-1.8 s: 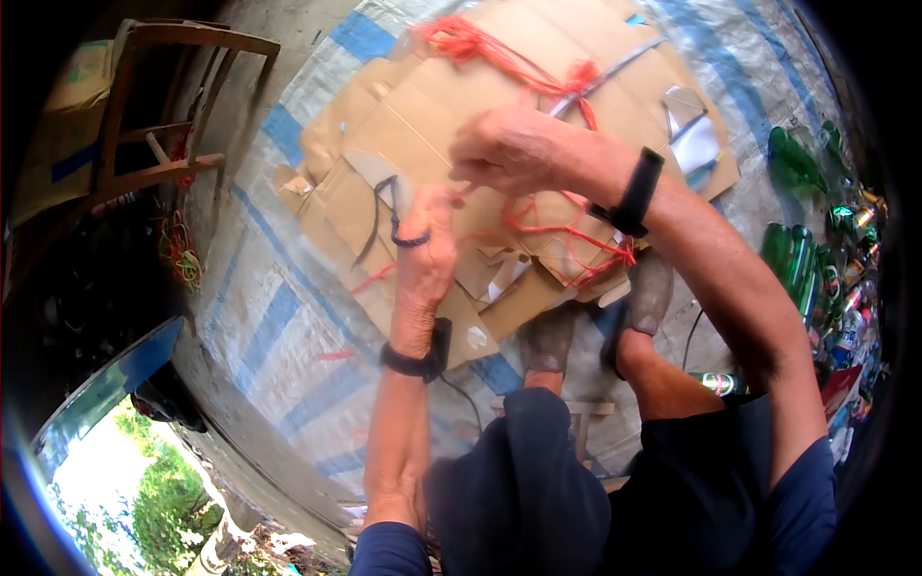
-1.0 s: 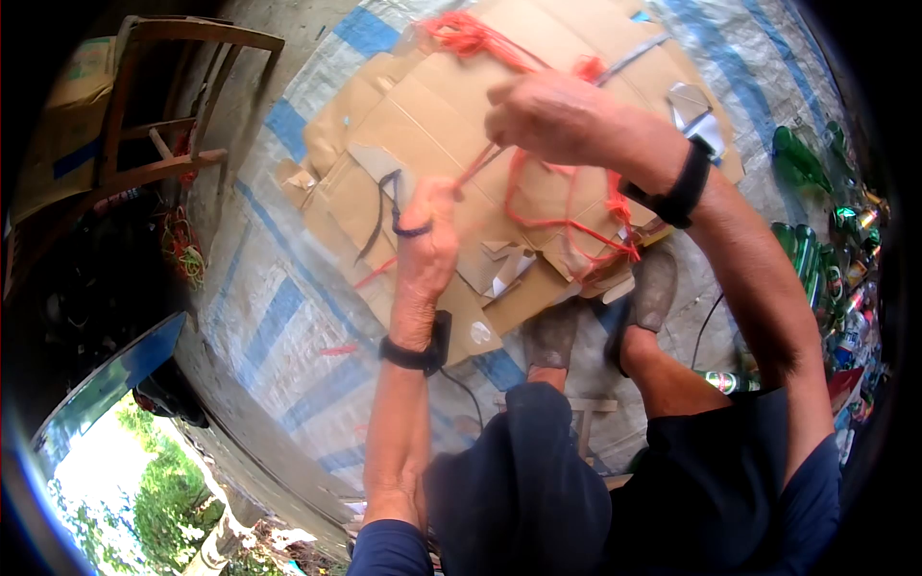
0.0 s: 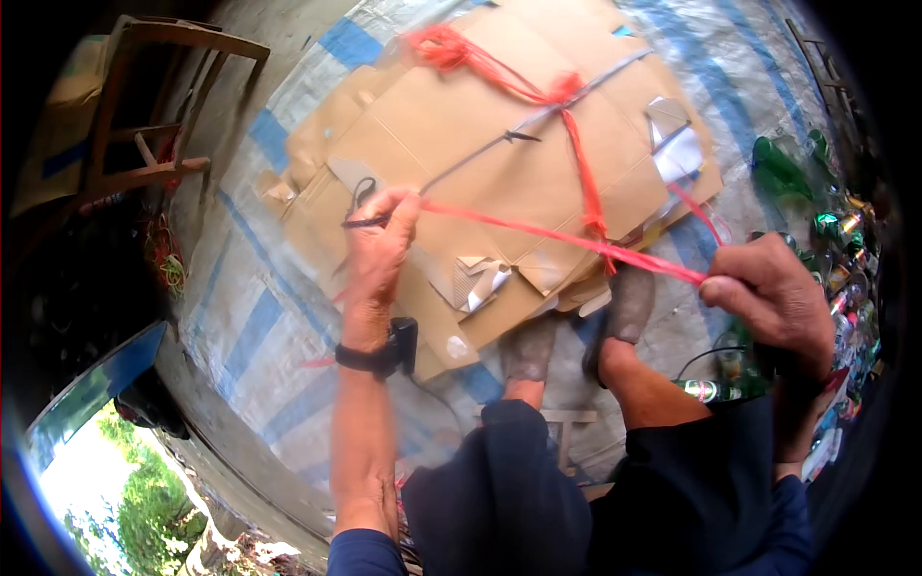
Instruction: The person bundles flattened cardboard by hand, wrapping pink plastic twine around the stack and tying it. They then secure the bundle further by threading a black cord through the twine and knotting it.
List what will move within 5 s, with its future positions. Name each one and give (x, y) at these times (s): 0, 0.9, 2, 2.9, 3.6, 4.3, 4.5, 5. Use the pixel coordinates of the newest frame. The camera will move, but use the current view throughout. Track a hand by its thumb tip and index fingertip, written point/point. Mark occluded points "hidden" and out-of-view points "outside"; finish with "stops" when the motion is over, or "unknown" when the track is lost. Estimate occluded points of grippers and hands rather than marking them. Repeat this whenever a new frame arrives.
pink plastic twine: (576, 240) (507, 200) (566, 137) (537, 162) (519, 110) (483, 98) (506, 95) (501, 87)
black cord: (360, 213) (350, 240) (360, 236) (361, 232) (366, 230) (332, 182) (351, 182) (349, 187)
left hand: (414, 190)/(420, 195) (415, 185)/(414, 177) (415, 192)/(413, 195) (420, 195)/(423, 191) (409, 205)/(429, 201) (349, 163)/(376, 201) (372, 169)/(384, 208) (363, 180)/(375, 217)
right hand: (705, 282)/(725, 292) (414, 169)/(427, 182) (781, 37)/(743, 12) (641, 156)/(629, 173) (453, 115)/(445, 158) (416, 123)/(433, 153) (445, 138)/(442, 132) (470, 131)/(457, 118)

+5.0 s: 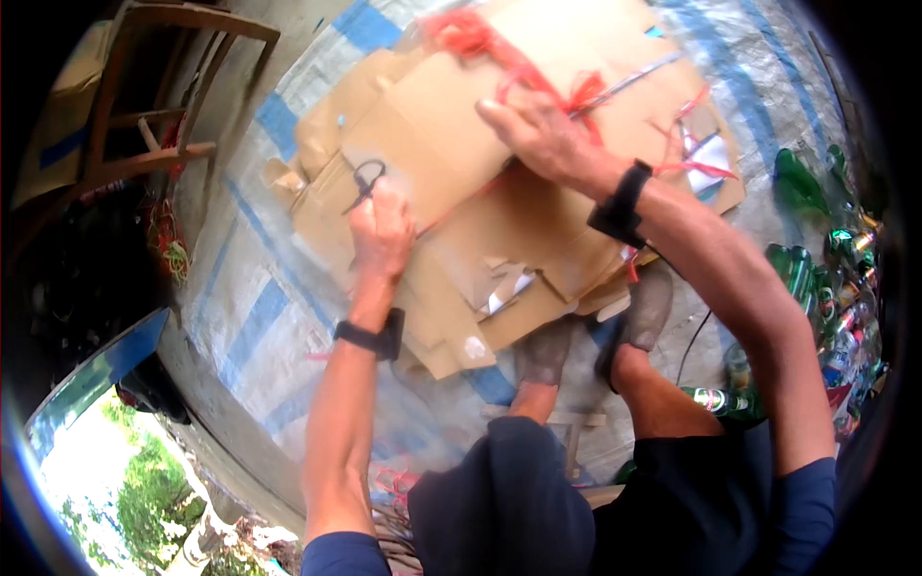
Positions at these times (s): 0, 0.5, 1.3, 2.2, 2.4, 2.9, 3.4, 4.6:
pink plastic twine: (533, 79) (534, 56) (519, 83) (526, 117) (525, 119) (521, 119) (527, 118) (543, 114)
black cord: (366, 179) (310, 197) hidden (392, 135) (392, 136) (379, 94) (379, 94) (403, 115)
left hand: (381, 172)/(393, 212) (334, 174)/(347, 232) unknown
right hand: (498, 123)/(485, 109) (480, 89)/(474, 84) (487, 146)/(496, 141) (491, 177)/(513, 171) (495, 180)/(514, 176) (490, 183)/(514, 177) (482, 182)/(512, 176) (482, 181)/(507, 175)

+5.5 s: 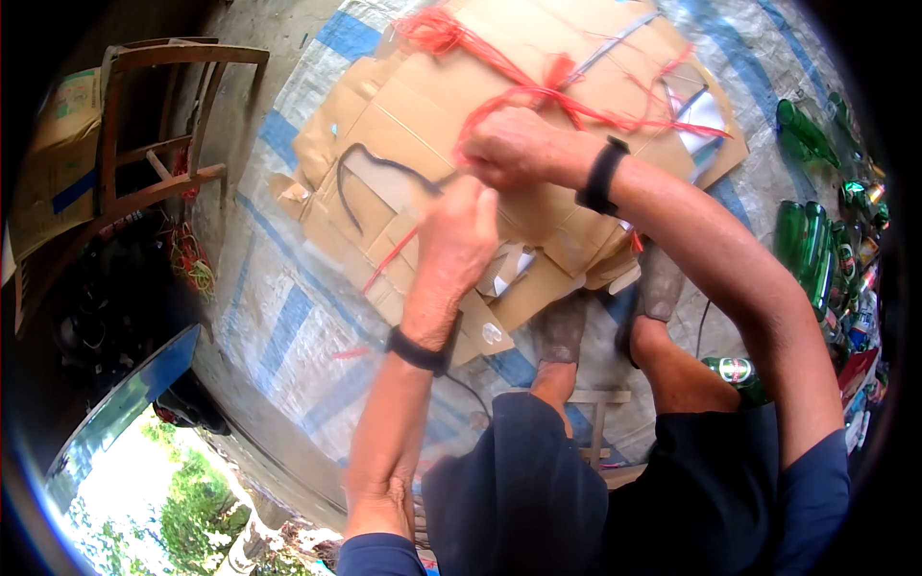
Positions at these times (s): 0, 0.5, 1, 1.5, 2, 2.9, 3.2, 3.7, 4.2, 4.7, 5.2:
pink plastic twine: (521, 95) (522, 94) (516, 111) (505, 108) (511, 106) (547, 97) (507, 81) (508, 91) (499, 149) (406, 91) (402, 138)
black cord: (377, 160) (438, 174) (357, 156) (342, 137) (381, 113) (390, 110) (388, 111) (393, 115) (395, 114) (390, 114) (379, 112)
left hand: (487, 187)/(480, 200) (438, 158)/(450, 175) (307, 142)/(324, 167) (271, 115)/(265, 96) (475, 188)/(468, 175) (469, 157)/(479, 152) (485, 178)/(483, 171) (493, 183)/(488, 174) (484, 172)/(489, 163) (474, 163)/(482, 161) (471, 162)/(478, 161)
right hand: (478, 162)/(493, 156) (479, 165)/(493, 158) (465, 180)/(475, 169) (468, 165)/(490, 170) (470, 162)/(491, 165) (505, 79)/(492, 117) (437, 127)/(438, 168) (446, 123)/(446, 160) (386, 30)/(390, 17) (491, 8)/(468, 38) (489, 164)/(478, 153)

